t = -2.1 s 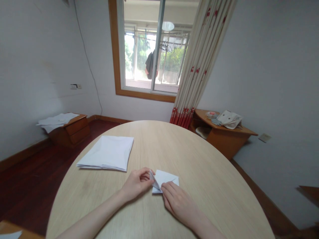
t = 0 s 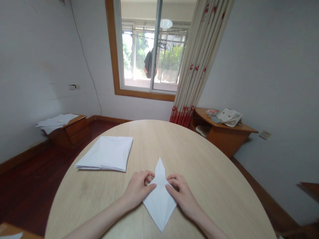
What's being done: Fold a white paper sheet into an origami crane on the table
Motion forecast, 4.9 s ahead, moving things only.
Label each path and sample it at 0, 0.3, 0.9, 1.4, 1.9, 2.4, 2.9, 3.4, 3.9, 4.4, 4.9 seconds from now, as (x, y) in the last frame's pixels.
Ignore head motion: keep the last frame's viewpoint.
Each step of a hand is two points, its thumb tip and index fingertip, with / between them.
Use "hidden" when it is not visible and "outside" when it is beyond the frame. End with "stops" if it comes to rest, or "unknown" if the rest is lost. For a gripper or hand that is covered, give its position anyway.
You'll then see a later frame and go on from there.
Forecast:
left hand: (156, 185)/(155, 179) (153, 186)/(154, 177) (151, 187)/(156, 186) (155, 193)/(156, 184) (155, 221)/(157, 185) (155, 207)/(160, 183) (161, 208)/(160, 173) (161, 209)/(160, 172) (161, 210)/(159, 182) (162, 210)/(159, 187) (163, 209)/(158, 184)
right hand: (166, 184)/(165, 189) (167, 186)/(165, 183) (165, 193)/(156, 190) (162, 211)/(157, 183) (162, 225)/(157, 182) (160, 214)/(157, 185) (165, 197)/(162, 185) (177, 189)/(166, 185) (172, 183)/(164, 174) (168, 190)/(160, 185) (167, 193)/(161, 189)

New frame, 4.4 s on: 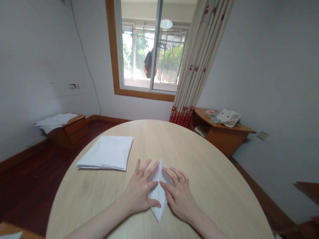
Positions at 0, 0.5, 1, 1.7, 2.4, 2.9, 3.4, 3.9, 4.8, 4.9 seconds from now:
folded white origami paper: (159, 191) (159, 190) (159, 189) (159, 189) (158, 185) (160, 185) (163, 184) stops
left hand: (162, 208)/(159, 186) (163, 207)/(158, 183) (166, 202)/(159, 178) (164, 200)/(154, 183) (158, 201)/(153, 180) (157, 200)/(156, 178) (155, 194)/(155, 194) (160, 199)/(156, 196) (159, 202)/(156, 194) (160, 203)/(156, 194)
right hand: (168, 189)/(160, 184) (166, 191)/(161, 187) (167, 193)/(165, 189) (167, 189)/(166, 189) (168, 196)/(161, 190) (171, 195)/(167, 193) (170, 193)/(170, 197) (168, 193)/(168, 195) (166, 188)/(164, 186) (166, 186)/(166, 187)

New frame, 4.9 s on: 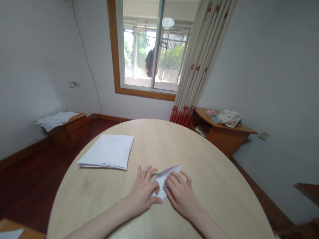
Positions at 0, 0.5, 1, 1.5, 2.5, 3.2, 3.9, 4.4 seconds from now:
folded white origami paper: (162, 181) (164, 184) (165, 188) (166, 181) (163, 181) (165, 181) (165, 184) (164, 184)
left hand: (160, 202)/(157, 194) (158, 203)/(155, 193) (156, 201)/(155, 192) (156, 192)/(158, 186) (162, 195)/(163, 198) (160, 197)/(161, 200) (153, 186)/(156, 190) (155, 188)/(158, 190)
right hand: (166, 186)/(166, 187) (172, 185)/(170, 190) (172, 184)/(173, 191) (174, 184)/(174, 190) (184, 194)/(170, 195) (182, 194)/(174, 196) (186, 191)/(171, 186) (170, 188)/(169, 189)

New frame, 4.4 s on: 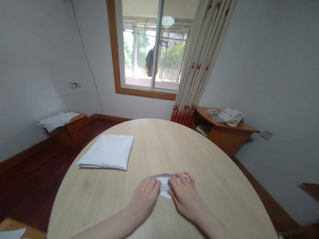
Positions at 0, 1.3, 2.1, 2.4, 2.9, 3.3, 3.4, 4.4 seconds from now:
left hand: (156, 188)/(159, 190) (154, 189)/(156, 192) (154, 191)/(162, 187) (152, 192)/(159, 187) (154, 188)/(154, 192) (153, 184)/(161, 174) (154, 184)/(161, 173) (156, 186)/(161, 177)
right hand: (171, 188)/(170, 189) (183, 183)/(172, 181) (172, 196)/(163, 191) (173, 197)/(162, 188) (172, 190)/(167, 192) (174, 187)/(165, 184) (174, 188)/(164, 180) (172, 190)/(159, 176)

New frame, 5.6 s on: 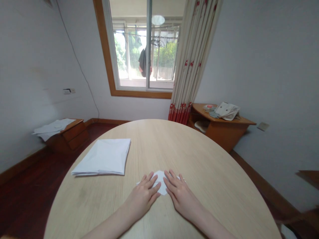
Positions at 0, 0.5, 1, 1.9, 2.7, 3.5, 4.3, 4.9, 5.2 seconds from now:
folded white origami paper: (160, 182) (161, 183) (161, 182) (161, 183) (161, 184) (164, 184) (159, 182) (162, 192) (159, 192)
left hand: (157, 193)/(162, 185) (159, 193)/(162, 190) (157, 188)/(158, 192) (158, 187)/(156, 189) (155, 187)/(157, 183) (152, 187)/(160, 185) (160, 196)/(163, 186) (160, 193)/(160, 186) (162, 197)/(158, 187)
right hand: (171, 190)/(160, 179) (167, 196)/(160, 190) (166, 188)/(165, 192) (167, 184)/(166, 189) (168, 187)/(168, 186) (173, 188)/(166, 179) (168, 191)/(160, 183) (168, 191)/(161, 192) (168, 191)/(161, 193)

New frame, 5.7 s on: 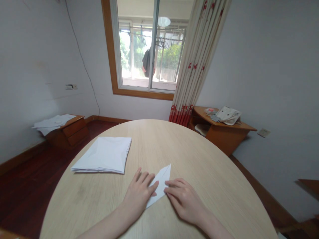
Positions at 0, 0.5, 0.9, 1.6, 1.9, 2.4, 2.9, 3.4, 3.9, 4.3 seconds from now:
left hand: (154, 192)/(160, 183) (152, 187)/(160, 186) (155, 189)/(163, 188) (151, 190)/(161, 187) (158, 194)/(160, 194) (158, 193)/(161, 195) (157, 191)/(161, 190) (157, 192)/(160, 191) (159, 194)/(160, 188) (156, 196)/(159, 188)

